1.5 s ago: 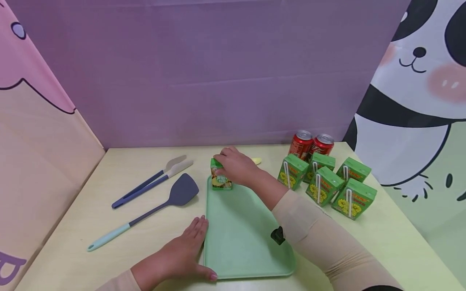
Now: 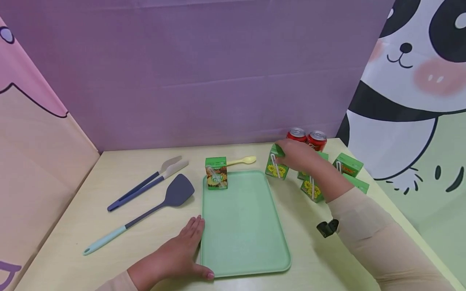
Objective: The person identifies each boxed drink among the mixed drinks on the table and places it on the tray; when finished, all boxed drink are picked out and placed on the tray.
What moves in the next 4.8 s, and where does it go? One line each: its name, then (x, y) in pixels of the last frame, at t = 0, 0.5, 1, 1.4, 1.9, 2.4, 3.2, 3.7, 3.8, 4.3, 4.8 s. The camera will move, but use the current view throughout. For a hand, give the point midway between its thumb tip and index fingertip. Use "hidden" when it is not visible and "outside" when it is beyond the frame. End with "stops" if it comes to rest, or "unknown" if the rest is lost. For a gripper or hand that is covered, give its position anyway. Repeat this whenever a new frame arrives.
green juice box with straw: (277, 162) (256, 170) stops
green juice box with straw: (313, 189) (313, 189) (313, 189) (313, 189) (313, 189) (319, 188) (282, 183) (236, 194) (231, 196) (218, 201) (218, 202)
right hand: (282, 155) (260, 162) (255, 165) (266, 156) (311, 157) (321, 171) (285, 170) (241, 182) (235, 185) (221, 191) (220, 190)

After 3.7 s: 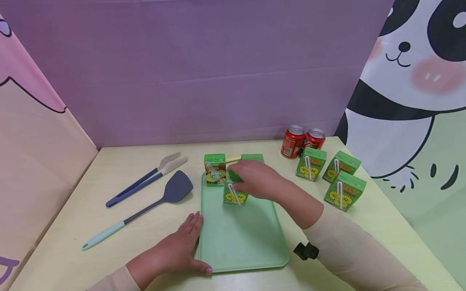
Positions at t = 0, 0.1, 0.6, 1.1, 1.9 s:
green juice box with straw: (235, 189) (230, 192) (217, 197) stops
right hand: (240, 179) (233, 181) (219, 187) (218, 187) (276, 148)

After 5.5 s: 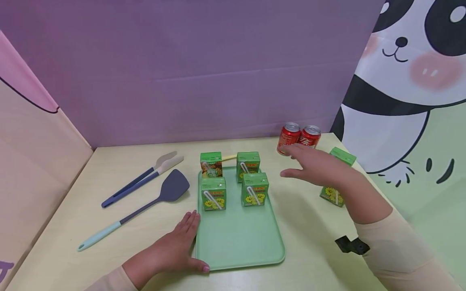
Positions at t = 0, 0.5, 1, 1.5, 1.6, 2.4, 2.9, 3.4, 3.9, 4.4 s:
green juice box with straw: (335, 193) (335, 193) (339, 189) (332, 187) (329, 187) (278, 203) (240, 222) (219, 230) stops
right hand: (286, 163) (330, 164) (338, 173) (333, 175) (329, 175) (280, 194) (242, 213) (220, 221) (219, 222) (239, 191)

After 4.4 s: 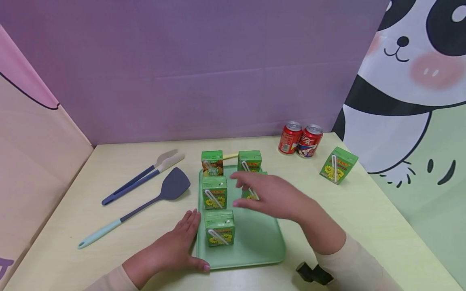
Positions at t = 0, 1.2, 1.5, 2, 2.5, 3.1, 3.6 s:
green juice box with straw: (339, 165) (336, 165) (335, 166) (333, 167) (320, 167) (296, 187) hidden
right hand: (240, 190) (341, 152) (339, 156) (337, 158) (321, 159) (298, 181) unknown

